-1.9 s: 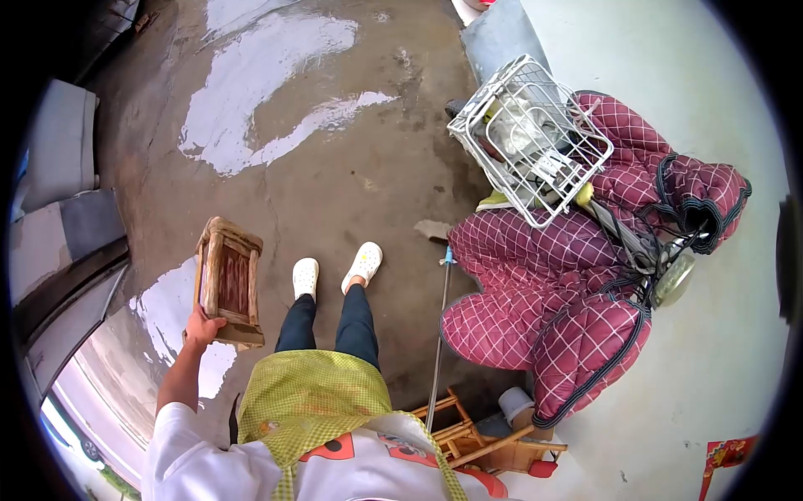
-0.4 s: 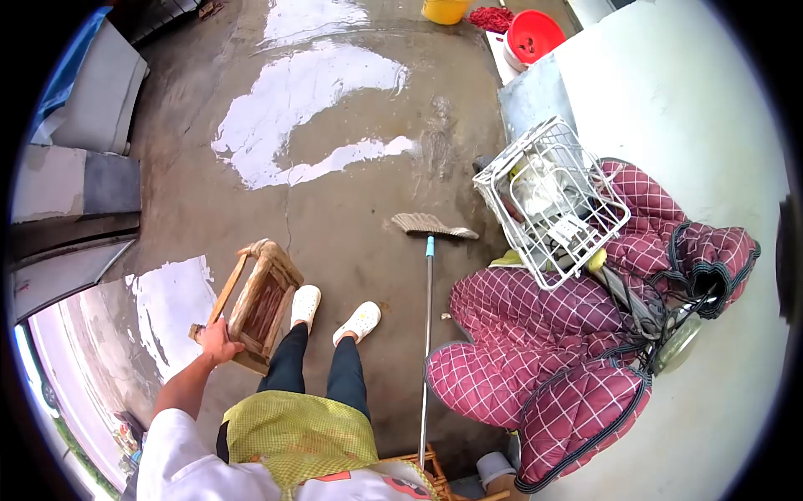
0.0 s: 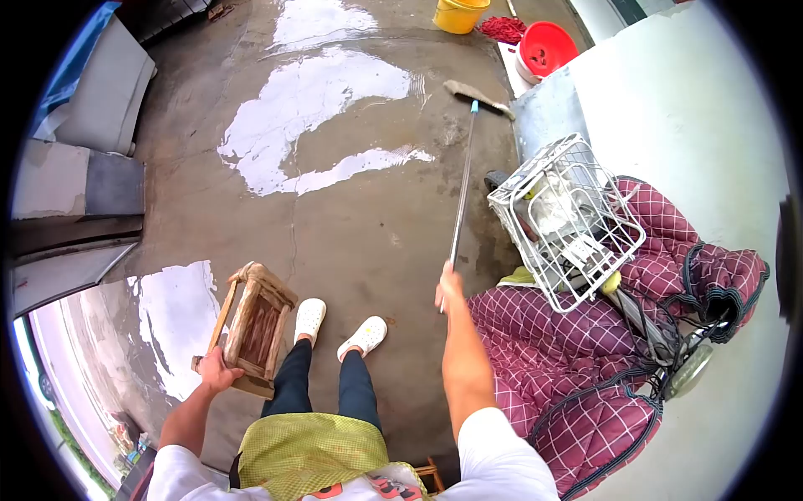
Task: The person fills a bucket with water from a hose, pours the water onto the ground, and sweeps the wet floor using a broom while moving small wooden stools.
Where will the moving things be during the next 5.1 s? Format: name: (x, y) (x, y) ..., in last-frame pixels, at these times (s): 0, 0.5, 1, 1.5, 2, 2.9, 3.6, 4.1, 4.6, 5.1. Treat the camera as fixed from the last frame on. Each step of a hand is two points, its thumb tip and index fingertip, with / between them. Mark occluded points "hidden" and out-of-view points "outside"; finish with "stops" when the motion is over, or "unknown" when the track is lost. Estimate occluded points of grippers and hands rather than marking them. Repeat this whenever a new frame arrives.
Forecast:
small brown wooden stool: (255, 329) (240, 337) (230, 338) (237, 338) (264, 353) (316, 414) (399, 475) (369, 455) (330, 460) (270, 474)
broom with metal handle and blue collar: (464, 188) (461, 230) (409, 366) (467, 340) (468, 351) (433, 476) outside outside outside outside
left hand: (241, 374)/(223, 360) (233, 381)/(215, 369) (217, 381)/(201, 366) (214, 372)/(200, 355) (232, 383)/(222, 363) (275, 437)/(272, 417) (361, 489)/(376, 479) (333, 467)/(348, 451) (294, 475)/(298, 461) (253, 491)/(244, 480)
right hand: (452, 269)/(444, 291) (442, 318)/(433, 338) (406, 491)/(407, 499) (421, 430)/(407, 444) (421, 430)/(405, 444) outside outside outside outside outside

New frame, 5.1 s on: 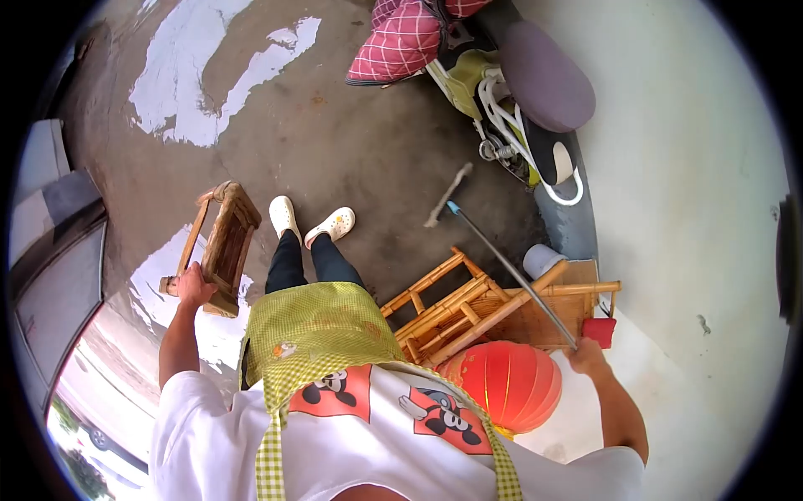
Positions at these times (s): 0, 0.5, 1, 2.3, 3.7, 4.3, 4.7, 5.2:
small brown wooden stool: (223, 247) (201, 283) (190, 254) (260, 214) (296, 221) (293, 229) (262, 230) (220, 203)
broom with metal handle and blue collar: (512, 269) (280, 118) (381, 222) (574, 255) (489, 226) (481, 224) (431, 184) (375, 46)
left hand: (213, 286)/(200, 272) (202, 320)/(189, 312) (193, 295)/(180, 286) (249, 272)/(231, 259) (286, 272)/(266, 258) (284, 280)/(267, 262) (262, 275)/(243, 264) (222, 248)/(207, 242)
right hand: (565, 348)/(574, 348) (371, 197)/(391, 205) (465, 331)/(474, 342) (618, 300)/(625, 306) (514, 327)/(513, 336) (523, 322)/(524, 329) (521, 282)/(525, 290) (405, 149)/(409, 170)

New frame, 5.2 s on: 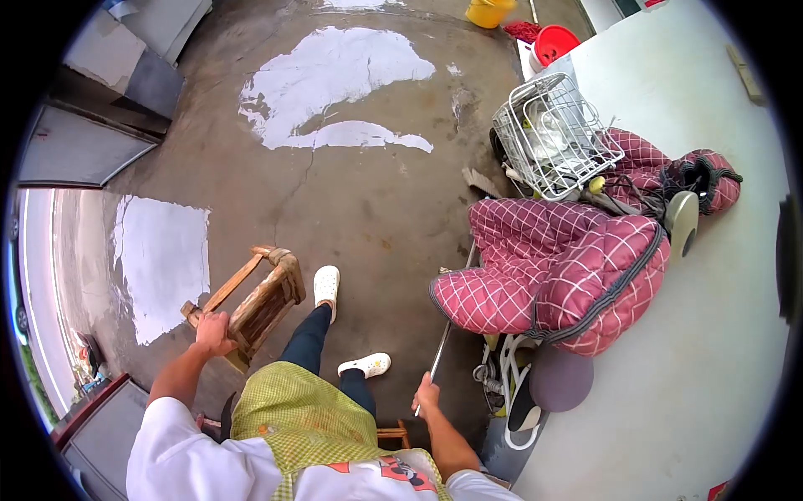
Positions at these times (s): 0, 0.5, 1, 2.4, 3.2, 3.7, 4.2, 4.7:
small brown wooden stool: (257, 304) (237, 280) (253, 264) (251, 269) (249, 281) (274, 333) (340, 395) (424, 391)
broom with metal handle and blue collar: (467, 269) (437, 316) (425, 293) (431, 215) (437, 235) (395, 447) (375, 468) (443, 491)
left hand: (236, 343)/(225, 325) (225, 311)/(213, 294) (230, 299)/(219, 282) (234, 309)/(217, 295) (226, 313)/(217, 288) (249, 372)/(242, 344) (303, 427)/(312, 408) (406, 415)/(423, 397)
right hand: (427, 374)/(418, 391) (413, 419)/(406, 436) (408, 400)/(404, 412) (425, 324)/(420, 340) (422, 342)/(417, 351) outside outside outside

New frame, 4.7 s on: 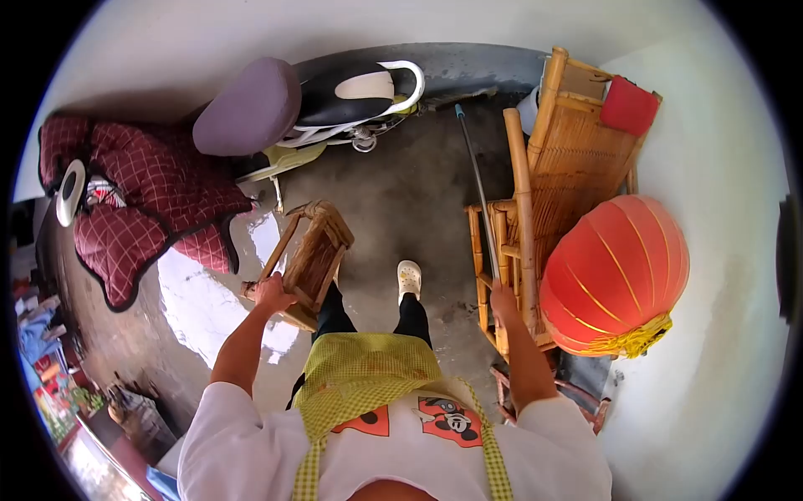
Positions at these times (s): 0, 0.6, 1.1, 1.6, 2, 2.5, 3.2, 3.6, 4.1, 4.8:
small brown wooden stool: (307, 261) (329, 201) (317, 190) stops
broom with metal handle and blue collar: (482, 194) (395, 329) (398, 258) (379, 286) (321, 392) (370, 305) (408, 284) (392, 302) (431, 287) (418, 304)
left hand: (295, 301)/(280, 285) (306, 224)/(301, 211) (309, 210)/(305, 193) (381, 285)/(380, 278) (281, 418)/(284, 408) (353, 323)/(357, 313) (406, 291)/(400, 288) (357, 330)/(356, 326) (405, 296)/(408, 290) (409, 309)/(409, 305)
right hand: (493, 294)/(488, 312) (385, 463)/(382, 472) (370, 369)/(366, 374) (337, 381)/(334, 366) (228, 441)/(224, 441) (288, 349)/(279, 353) (353, 318)/(345, 319) (307, 343)/(299, 345) (376, 301)/(370, 299) (330, 330)/(321, 329)

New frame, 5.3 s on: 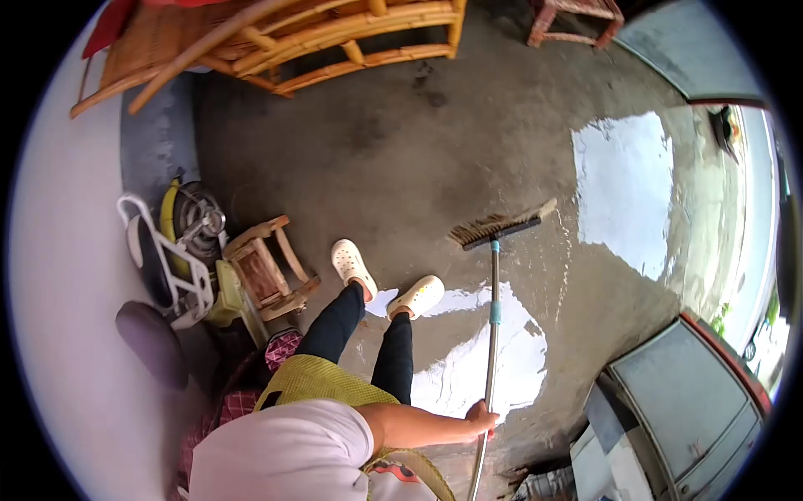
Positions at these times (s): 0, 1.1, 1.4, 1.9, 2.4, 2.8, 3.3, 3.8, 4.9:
broom with metal handle and blue collar: (493, 344) (326, 306) (185, 152) (312, 255) (423, 280) (690, 317) (705, 152) (755, 175) (692, 135)
small worn red wooden chair: (575, 19) (575, 19) (575, 19) (575, 19) (575, 19) (575, 19) (575, 19) (575, 19) outside
left hand: (496, 410)/(491, 404) (366, 328)/(363, 327) (216, 153)/(217, 154) (345, 296)/(341, 288) (435, 283)/(432, 278) (634, 298)/(636, 298) (638, 157)/(641, 157) (732, 207)/(724, 209) unknown
right hand: (461, 480)/(459, 488) (430, 481)/(430, 470) (198, 212)/(204, 221) (306, 493)/(316, 480) outside unknown

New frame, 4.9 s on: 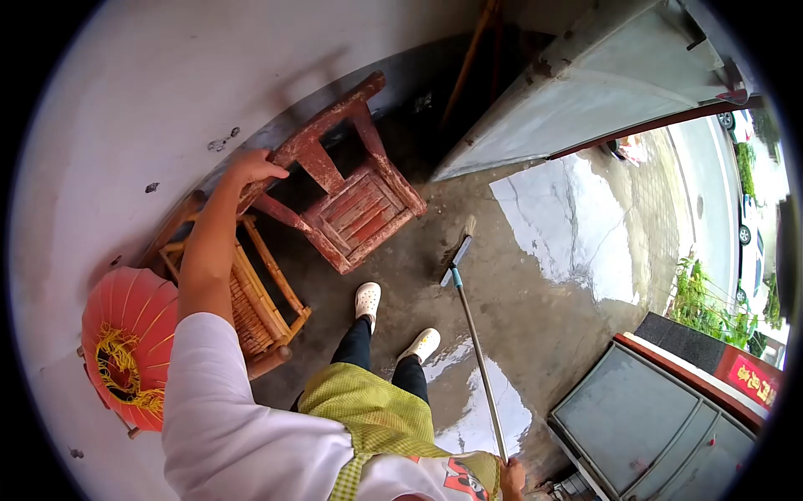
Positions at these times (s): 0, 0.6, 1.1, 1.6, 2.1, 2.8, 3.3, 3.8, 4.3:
broom with metal handle and blue collar: (479, 357) (551, 320) (367, 260) (485, 331) (430, 225) (504, 393) (598, 369) (611, 365) (564, 323)
small worn red wooden chair: (341, 190) (386, 295) (381, 403) (361, 430) (363, 428) (389, 434) (402, 406) (363, 411) (336, 391)
left hand: (284, 175)/(277, 162) (382, 387)/(374, 372) (379, 469)/(365, 457) (361, 488)/(350, 481) (363, 487)/(353, 479) (371, 480)/(358, 468) (357, 468)/(352, 450) (316, 457)/(311, 452) (297, 342)/(291, 338)
right hand: (498, 457)/(507, 466) (612, 391)/(625, 394) (441, 264)/(444, 259) (562, 370)/(567, 373) (466, 258)/(469, 267) (538, 434)/(539, 427) (613, 399)/(608, 391) (621, 408)/(617, 393) (583, 357)/(577, 352)

